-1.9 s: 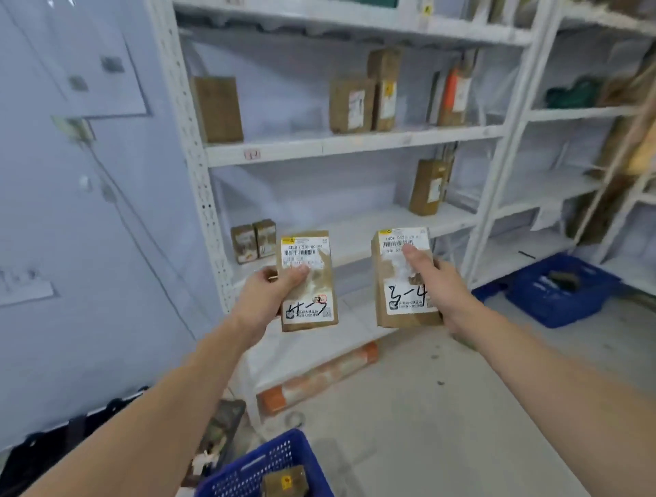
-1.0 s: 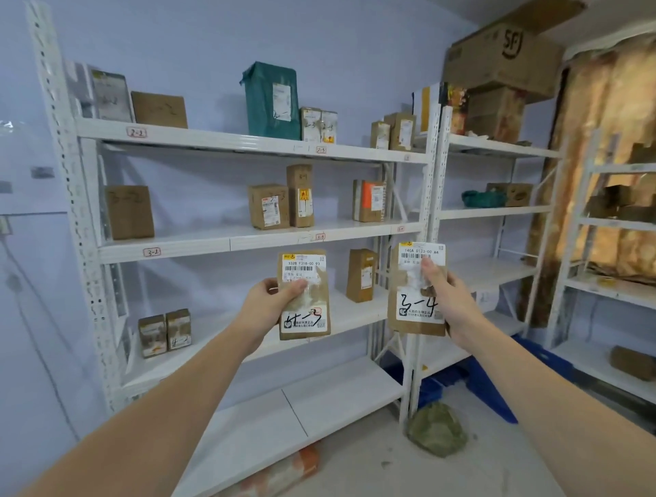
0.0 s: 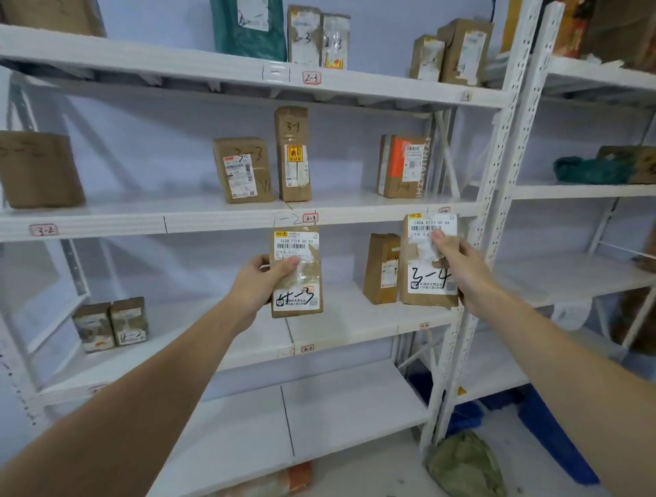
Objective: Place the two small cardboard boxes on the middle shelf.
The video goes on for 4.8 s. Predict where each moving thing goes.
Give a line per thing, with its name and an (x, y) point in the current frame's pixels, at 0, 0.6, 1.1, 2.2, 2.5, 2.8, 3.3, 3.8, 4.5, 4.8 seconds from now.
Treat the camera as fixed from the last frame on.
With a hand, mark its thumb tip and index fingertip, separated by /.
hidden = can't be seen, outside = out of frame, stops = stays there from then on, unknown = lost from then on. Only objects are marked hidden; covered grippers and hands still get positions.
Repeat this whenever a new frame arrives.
small cardboard box marked 4-3 with red stamp: (296, 272) (295, 267) (283, 225) (415, 177) (410, 181) (404, 183) (396, 191) (397, 224) (311, 278) (301, 279)
small cardboard box marked 3-4: (429, 259) (377, 258) (349, 207) (448, 182) (438, 188) (430, 184) (427, 178) (430, 180) (430, 180) hidden
left hand: (297, 260)/(285, 261) (297, 260)/(289, 262) (284, 218)/(275, 222) (422, 169)/(404, 172) (415, 173)/(399, 175) (410, 175)/(393, 177) (400, 184)/(385, 188) (402, 215)/(383, 220) (308, 269)/(296, 275) (301, 275)/(296, 274)
right hand: (430, 230)/(427, 245) (377, 232)/(375, 244) (351, 185)/(349, 196) (457, 166)/(454, 169) (445, 175)/(442, 180) (436, 173)/(434, 179) (435, 174)/(439, 176) (440, 187)/(441, 183) (320, 277)/(312, 274) (306, 286)/(305, 274)

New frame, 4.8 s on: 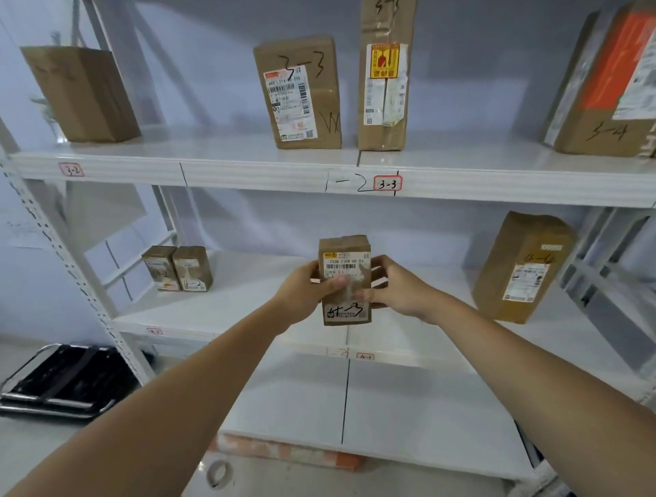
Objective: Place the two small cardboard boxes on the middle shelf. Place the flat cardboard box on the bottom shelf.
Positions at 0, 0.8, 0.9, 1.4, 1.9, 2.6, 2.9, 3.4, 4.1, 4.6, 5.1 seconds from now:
small cardboard box marked 4-3 with red stamp: (345, 281) (333, 310) (338, 306) (341, 290) (343, 289) (350, 283) stops
left hand: (345, 275)/(342, 269) (326, 314)/(325, 304) (329, 308)/(330, 296) (332, 291)/(332, 280) (334, 291)/(333, 275) (313, 303)/(312, 289) (275, 322)/(275, 296) outside unknown
right hand: (352, 292)/(360, 269) (333, 319)/(343, 302) (339, 318)/(347, 300) (343, 300)/(351, 285) (343, 300)/(349, 287) (354, 305)/(366, 300) (294, 317)/(307, 293) outside/(50, 416) unknown

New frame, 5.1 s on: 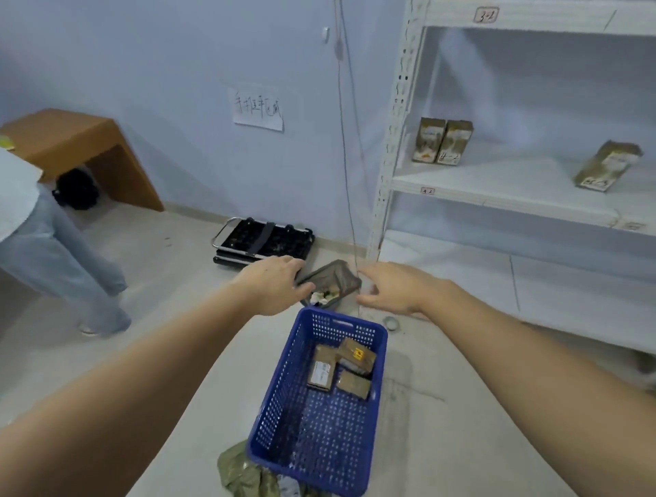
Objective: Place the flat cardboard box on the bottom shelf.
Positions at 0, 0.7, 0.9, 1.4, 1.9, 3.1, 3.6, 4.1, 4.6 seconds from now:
flat cardboard box marked 4-4: (323, 368) (323, 368) (323, 368) (323, 368) (325, 365) (351, 262) (436, 126) outside hidden
left hand: (312, 283)/(300, 267) (325, 289)/(324, 275) (322, 295)/(321, 285) (310, 347)/(310, 340) (316, 365)/(309, 368) (332, 238)/(322, 235) (385, 69)/(385, 105) outside unknown
right hand: (358, 299)/(365, 284) (358, 303)/(371, 298) (354, 312)/(364, 307) (336, 364)/(343, 364) (326, 373)/(332, 379) (372, 242)/(369, 257) (498, 67)/(484, 105) unknown

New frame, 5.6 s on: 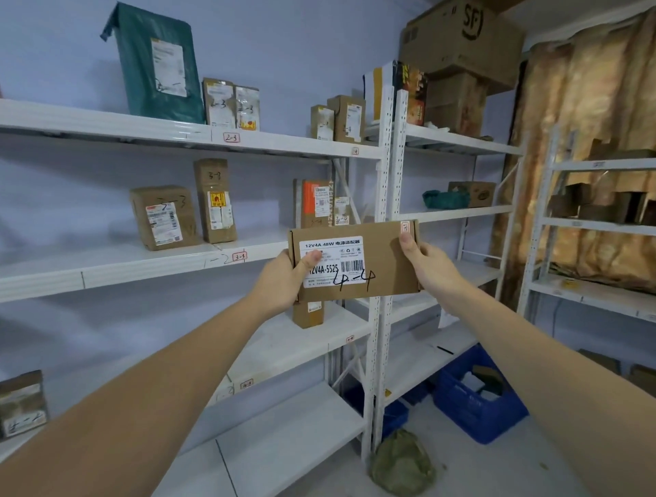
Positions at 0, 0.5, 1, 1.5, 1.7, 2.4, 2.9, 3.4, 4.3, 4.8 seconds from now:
flat cardboard box marked 4-4: (355, 261) (372, 257) (349, 273) (345, 273) (344, 282) (347, 302) (348, 301) (347, 302) (338, 300) (338, 299)
left hand: (323, 246)/(314, 254) (349, 249)/(345, 253) (332, 270)/(329, 273) (328, 267)/(327, 274) (330, 278)/(327, 282) (332, 302)/(335, 304) (333, 303)/(337, 303) (331, 306)/(335, 306) (328, 305)/(326, 305) (331, 307)/(326, 306)
right hand: (401, 231)/(399, 245) (401, 240)/(399, 252) (370, 263)/(370, 268) (359, 271)/(361, 268) (357, 280)/(357, 278) (354, 305)/(358, 300) (356, 306)/(362, 303) (353, 305)/(361, 298) (344, 305)/(351, 294) (345, 303)/(351, 298)

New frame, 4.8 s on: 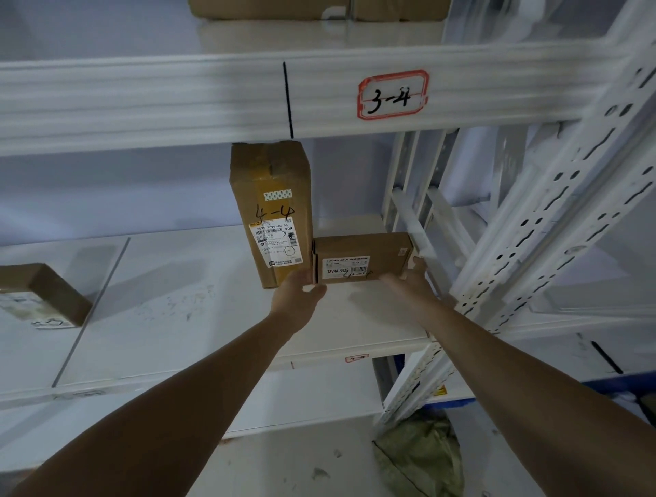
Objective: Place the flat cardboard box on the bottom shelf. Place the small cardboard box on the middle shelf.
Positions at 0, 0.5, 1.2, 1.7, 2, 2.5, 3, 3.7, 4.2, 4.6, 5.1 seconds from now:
left hand: (324, 283)/(322, 270) (269, 342)/(268, 297) unknown
right hand: (381, 272)/(412, 254) (371, 337)/(383, 306) unknown

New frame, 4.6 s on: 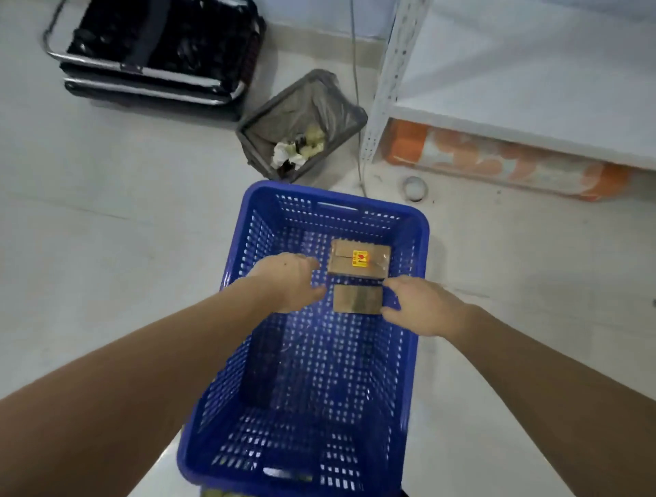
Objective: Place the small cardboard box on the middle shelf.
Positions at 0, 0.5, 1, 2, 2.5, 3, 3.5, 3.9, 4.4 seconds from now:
small taped cardboard box marked 4-3: (358, 299) (358, 299) (356, 303) outside hidden hidden hidden hidden hidden
left hand: (325, 284)/(313, 259) (321, 308)/(311, 297) (317, 309)/(310, 301) (111, 172)/(133, 211) unknown
right hand: (380, 309)/(381, 293) (354, 314)/(360, 296) (351, 327)/(353, 285) unknown

